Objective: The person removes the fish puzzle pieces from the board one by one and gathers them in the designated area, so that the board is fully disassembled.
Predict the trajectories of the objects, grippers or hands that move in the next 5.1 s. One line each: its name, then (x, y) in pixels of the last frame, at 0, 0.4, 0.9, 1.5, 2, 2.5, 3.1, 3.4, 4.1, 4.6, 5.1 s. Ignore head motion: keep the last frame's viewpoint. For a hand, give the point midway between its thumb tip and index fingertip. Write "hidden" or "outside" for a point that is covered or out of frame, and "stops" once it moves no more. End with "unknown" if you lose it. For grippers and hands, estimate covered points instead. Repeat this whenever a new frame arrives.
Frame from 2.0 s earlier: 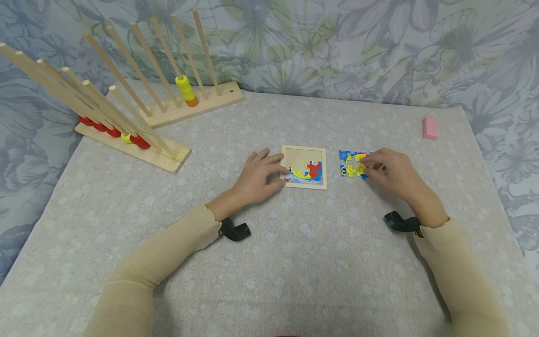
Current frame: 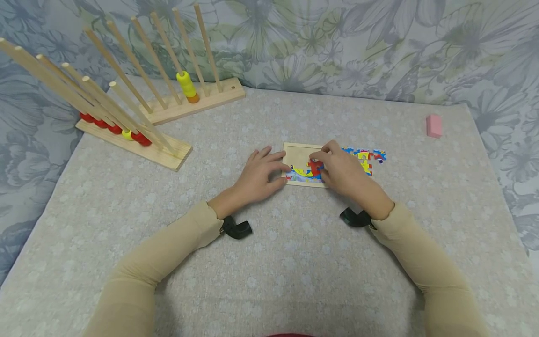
red puzzle piece with fish eye: (317, 164) (317, 163) (370, 155) (381, 168) (383, 168) (383, 169) hidden hidden hidden (381, 169) (381, 169)
right hand: (311, 163) (312, 162) (363, 156) (379, 171) (377, 172) (375, 173) (362, 168) (341, 171) (338, 168) (303, 165) (286, 170)

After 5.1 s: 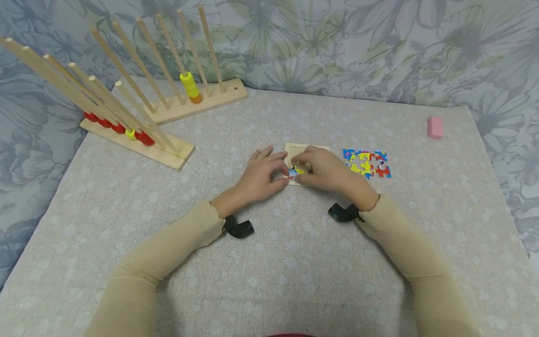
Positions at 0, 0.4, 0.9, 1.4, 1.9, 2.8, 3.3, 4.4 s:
light blue corner puzzle piece with red spot: (293, 174) (292, 174) (293, 174) (292, 173) (292, 173) (292, 173) (292, 172) (355, 181)
right hand: (288, 171) (285, 173) (285, 175) (284, 174) (283, 173) (284, 171) (284, 170) (347, 183)

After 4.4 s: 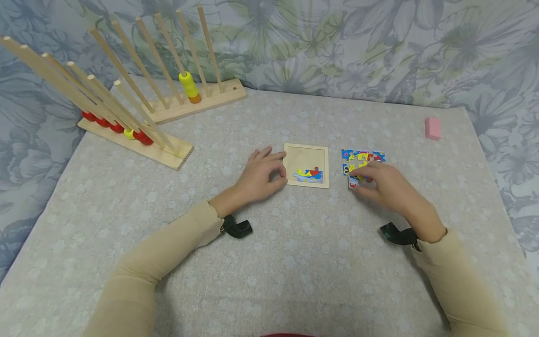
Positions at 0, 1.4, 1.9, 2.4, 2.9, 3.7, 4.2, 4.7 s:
right hand: (346, 184) (343, 187) (343, 185) (342, 184) (343, 185) (345, 184) (299, 174) (294, 176)

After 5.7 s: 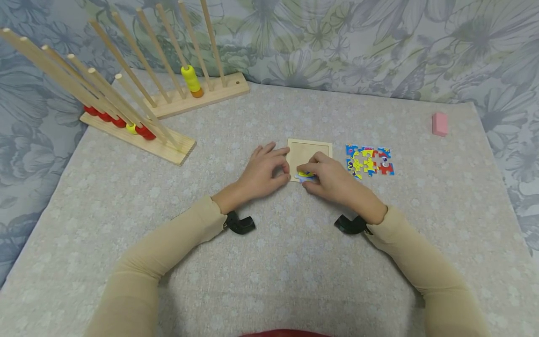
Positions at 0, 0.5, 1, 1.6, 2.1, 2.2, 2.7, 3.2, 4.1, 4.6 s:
yellow and blue edge puzzle piece: (306, 175) (309, 172) (361, 172) (375, 180) stops
right hand: (295, 177) (300, 173) (349, 176) (365, 184) stops

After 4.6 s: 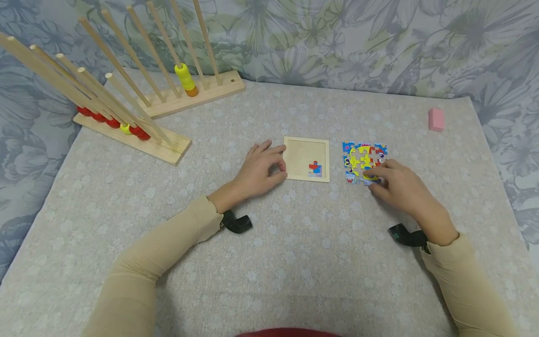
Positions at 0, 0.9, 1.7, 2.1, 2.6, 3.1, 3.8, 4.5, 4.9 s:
right hand: (361, 181) (360, 181) (325, 169) (305, 174) (305, 174) (306, 174) (309, 174) (315, 172) (316, 170)

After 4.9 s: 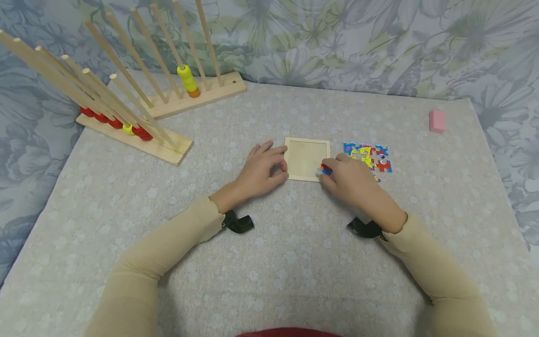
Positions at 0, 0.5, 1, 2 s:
red and blue corner puzzle piece: (325, 169) (371, 165) (387, 177) (388, 178)
right hand: (317, 170) (360, 168) (378, 181) (381, 183)

